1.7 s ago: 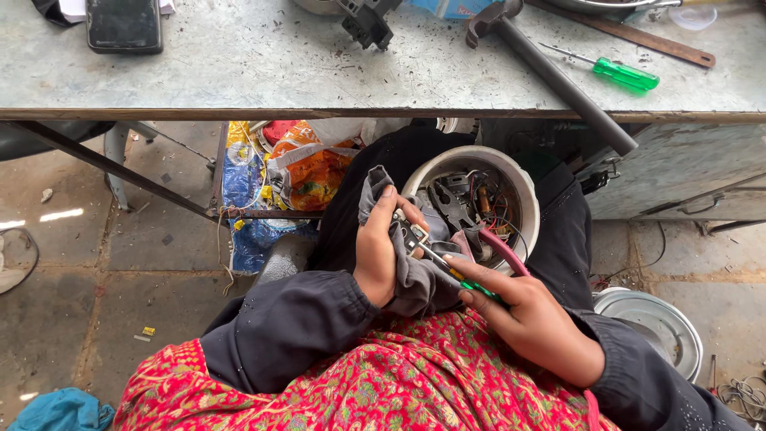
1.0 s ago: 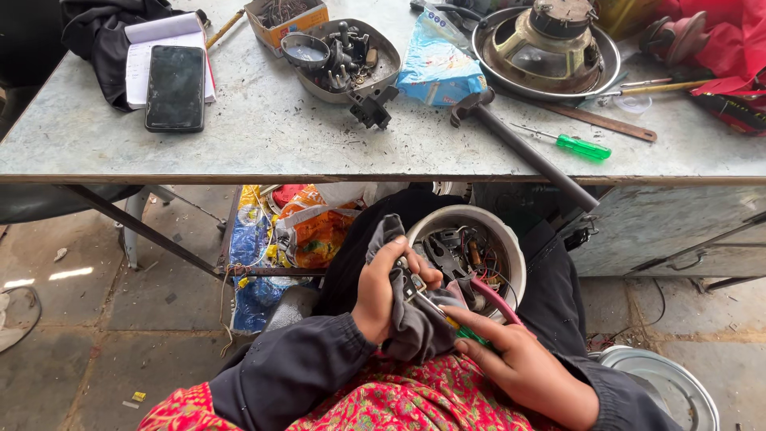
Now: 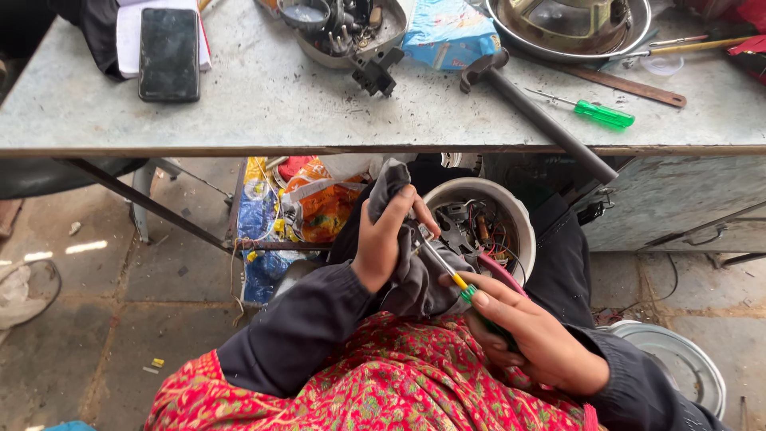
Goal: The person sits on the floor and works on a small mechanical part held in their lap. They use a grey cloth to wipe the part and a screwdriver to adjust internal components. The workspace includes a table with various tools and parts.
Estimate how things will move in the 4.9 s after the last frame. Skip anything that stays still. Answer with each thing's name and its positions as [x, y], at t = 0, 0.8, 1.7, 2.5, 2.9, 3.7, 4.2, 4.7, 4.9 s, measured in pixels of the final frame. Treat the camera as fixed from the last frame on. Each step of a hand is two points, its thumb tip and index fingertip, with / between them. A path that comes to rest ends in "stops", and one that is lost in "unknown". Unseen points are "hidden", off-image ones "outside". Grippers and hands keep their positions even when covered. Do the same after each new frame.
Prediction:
grey cloth: [413, 278] [407, 275] [421, 257] [426, 251] [428, 265] [436, 297] [436, 298] [422, 291] [418, 291]
green screwdriver with yellow collar: [467, 290] [441, 299] [517, 271] [517, 294] [522, 307] [513, 283] [506, 288] [473, 290] [475, 291]
left hand: [406, 188]/[422, 217] [383, 189]/[397, 213] [479, 308]/[476, 300] [464, 313]/[456, 308] [470, 303]/[472, 298] [459, 255]/[461, 255] [467, 253]/[472, 261] [379, 182]/[416, 216] [383, 185]/[423, 219]
right hand: [483, 299]/[452, 280] [501, 295]/[482, 273] [527, 275]/[515, 257] [561, 302]/[535, 276] [530, 325]/[516, 292] [524, 295]/[517, 278] [506, 304]/[499, 262] [501, 331]/[473, 286] [502, 327]/[472, 282]

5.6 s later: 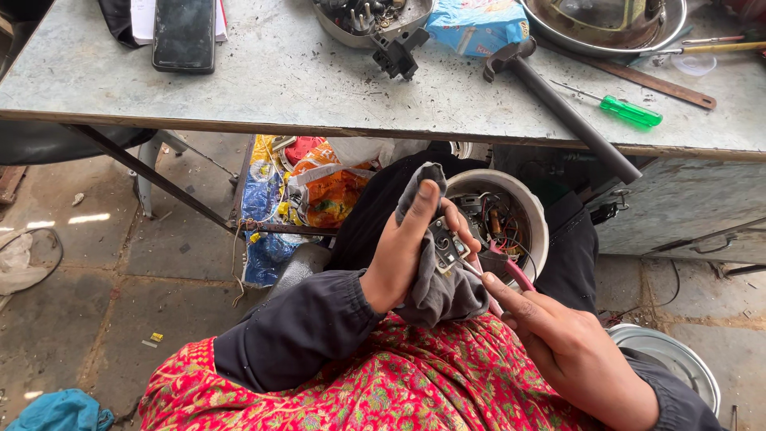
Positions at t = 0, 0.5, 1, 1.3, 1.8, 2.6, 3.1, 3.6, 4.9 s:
grey cloth: [433, 287] [439, 295] [452, 306] [472, 289] [473, 283] [465, 278] [468, 277] [463, 280] [469, 295]
small square mechanical part: [445, 247] [456, 265] [472, 273] [482, 246] [497, 242] [479, 222] [472, 217] [454, 212] [479, 250]
green screwdriver with yellow collar: [491, 285] [491, 287] [494, 289] [513, 302] [530, 305] [517, 294] [506, 292] [499, 287] [509, 292]
left hand: [427, 187]/[450, 226] [457, 202]/[465, 240] [476, 212]/[478, 243] [464, 200]/[484, 219] [499, 186]/[515, 221] [461, 157]/[492, 202] [434, 163]/[475, 192] [409, 162]/[458, 185] [459, 183]/[483, 225]
right hand: [518, 330]/[492, 274] [521, 330]/[501, 288] [523, 335]/[503, 292] [507, 318]/[503, 275] [523, 325]/[518, 276] [520, 322]/[513, 266] [510, 320]/[505, 271] [501, 309]/[494, 259] [519, 322]/[515, 277]

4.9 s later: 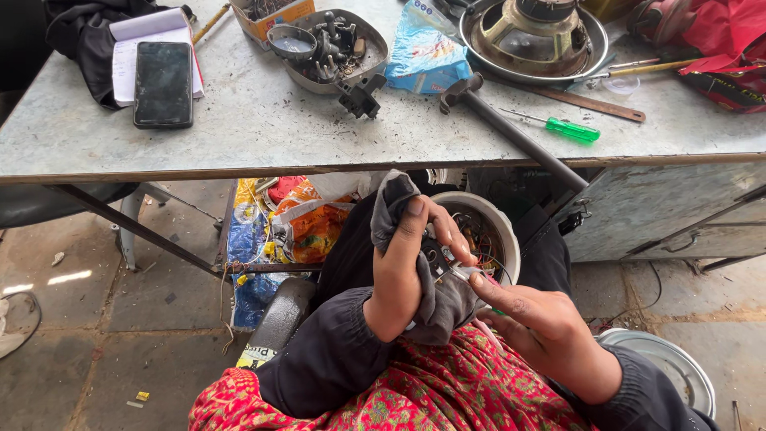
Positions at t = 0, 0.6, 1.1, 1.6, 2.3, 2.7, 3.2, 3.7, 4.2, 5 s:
grey cloth: [433, 299] [431, 291] [436, 286] [435, 283] [444, 279] [445, 276] [460, 289] [451, 280] [459, 277] [420, 269]
small square mechanical part: [438, 259] [434, 249] [439, 246] [437, 237] [462, 231] [477, 228] [495, 256] [475, 208] [451, 128] [432, 126]
green screwdriver with yellow collar: [476, 297] [470, 287] [484, 295] [475, 292] [516, 264] [534, 252] [537, 322] [522, 260] [458, 183] [415, 168]
hammer with dark handle: [512, 132] [512, 132] [512, 132] [512, 132] [512, 132] [512, 132] [512, 132] [512, 132] [512, 132] [490, 107]
left hand: [414, 202]/[440, 236] [415, 201]/[440, 229] [421, 200]/[446, 223] [426, 197]/[446, 216] [444, 192]/[470, 211] [462, 206]/[478, 204] [491, 246]/[502, 231] [453, 203]/[454, 179] [461, 211]/[460, 188] [410, 180]/[408, 167]
right hand: [490, 325]/[479, 282] [473, 311]/[467, 272] [481, 314]/[461, 274] [485, 296]/[456, 265] [541, 246]/[498, 260] [619, 222]/[523, 228] [526, 277]/[518, 255] [505, 270]/[500, 224] [461, 174]/[463, 143] [500, 123]/[504, 90]

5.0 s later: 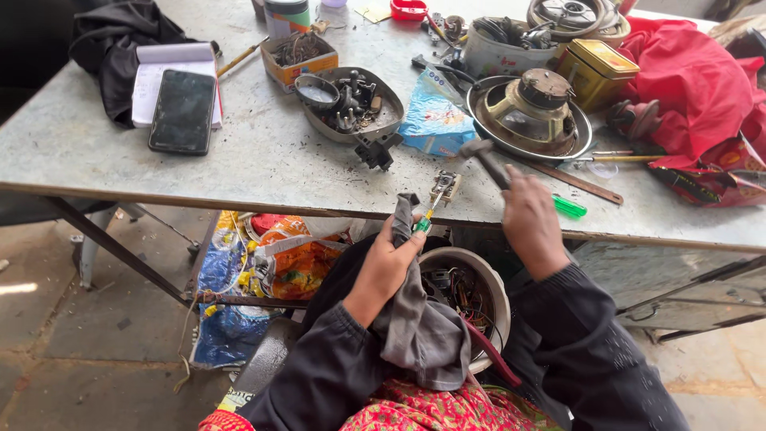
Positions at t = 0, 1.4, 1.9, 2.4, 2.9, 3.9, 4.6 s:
grey cloth: [419, 323] [408, 321] [416, 329] [425, 333] [411, 312] [447, 345] [425, 328]
small square mechanical part: [445, 186] [444, 181] [451, 191] [485, 182] [435, 239] [466, 300] [426, 257]
green screwdriver with yellow collar: [424, 223] [414, 210] [437, 214] [462, 231] [464, 290] [502, 350] [502, 340]
hammer with dark handle: [500, 177] [545, 157] [498, 188] [517, 191] stops
left hand: [419, 234]/[416, 220] [407, 226]/[396, 208] [424, 255]/[416, 217] [451, 252]/[435, 222] [388, 218]/[418, 203] [431, 296]/[463, 273] [384, 240]/[421, 223]
right hand: [505, 192]/[512, 163] [535, 191]/[544, 149] [498, 189]/[492, 166] [473, 223]/[463, 218] [471, 290]/[451, 274] [491, 363]/[490, 314] [490, 364]/[489, 308]

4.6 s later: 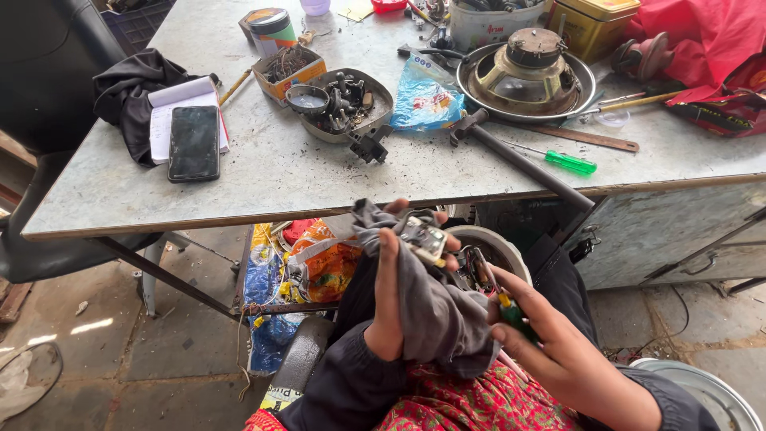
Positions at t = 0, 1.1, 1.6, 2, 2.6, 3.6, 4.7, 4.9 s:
grey cloth: [431, 305] [441, 316] [446, 312] [440, 312] [428, 279] [449, 301] [464, 323] [465, 325]
small square mechanical part: [423, 239] [440, 267] [450, 275] [439, 278] [447, 282] [464, 275] [479, 277] [480, 280]
green screwdriver with yellow collar: [507, 308] [512, 328] [491, 319] [468, 311] [478, 332] [501, 322] [491, 282] [492, 287]
left hand: [379, 229]/[415, 209] [388, 243]/[452, 227] [407, 248]/[457, 247] [398, 261]/[443, 250] [415, 261]/[449, 255] [441, 275]/[473, 262] [482, 306]/[480, 263] [480, 305]/[483, 264]
right hand: [498, 332]/[492, 279] [502, 344]/[493, 290] [514, 351]/[482, 300] [488, 344]/[469, 303] [481, 338]/[468, 311] [497, 337]/[492, 291] [506, 319]/[490, 274] [511, 323]/[493, 275]

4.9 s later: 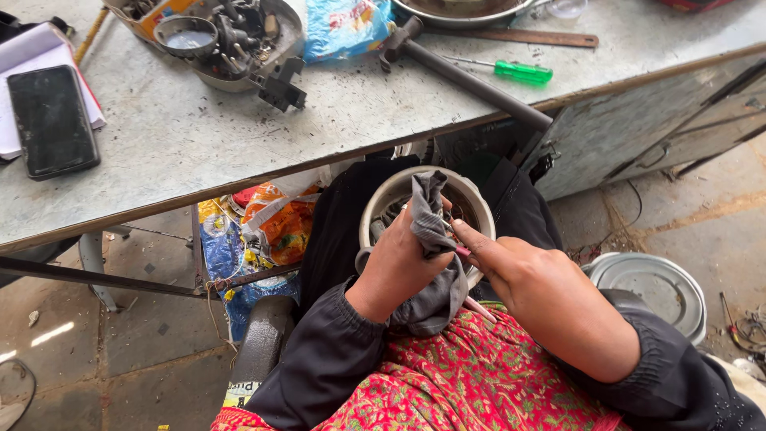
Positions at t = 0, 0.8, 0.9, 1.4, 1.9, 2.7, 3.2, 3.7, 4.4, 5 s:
grey cloth: [436, 275] [411, 278] [410, 276] [416, 282] [409, 286] [406, 286] [408, 296] [409, 294] [409, 283] [428, 289]
small square mechanical part: [446, 223] [401, 209] [393, 212] [399, 220] [406, 229] [408, 233] [415, 244] [406, 244] [412, 225] [443, 224]
green screwdriver with yellow collar: [460, 231] [458, 256] [474, 258] [459, 239] [487, 243] [477, 249] [458, 243] [437, 247] [446, 250] [475, 234]
left hand: [450, 249]/[446, 204] [367, 191]/[407, 174] [353, 190]/[401, 174] [430, 225]/[429, 217] [361, 208]/[417, 182] [363, 194]/[431, 191] [391, 194]/[427, 219] [370, 199]/[409, 220] [371, 193]/[416, 201] [454, 267]/[460, 210]
right hand: [484, 268]/[459, 217] [481, 288]/[455, 240] [479, 280]/[458, 233] [465, 255]/[461, 222] [492, 260]/[465, 219] [482, 271]/[457, 232] [479, 264]/[449, 230] [451, 272]/[430, 237] [449, 270]/[437, 225] [480, 251]/[479, 219]

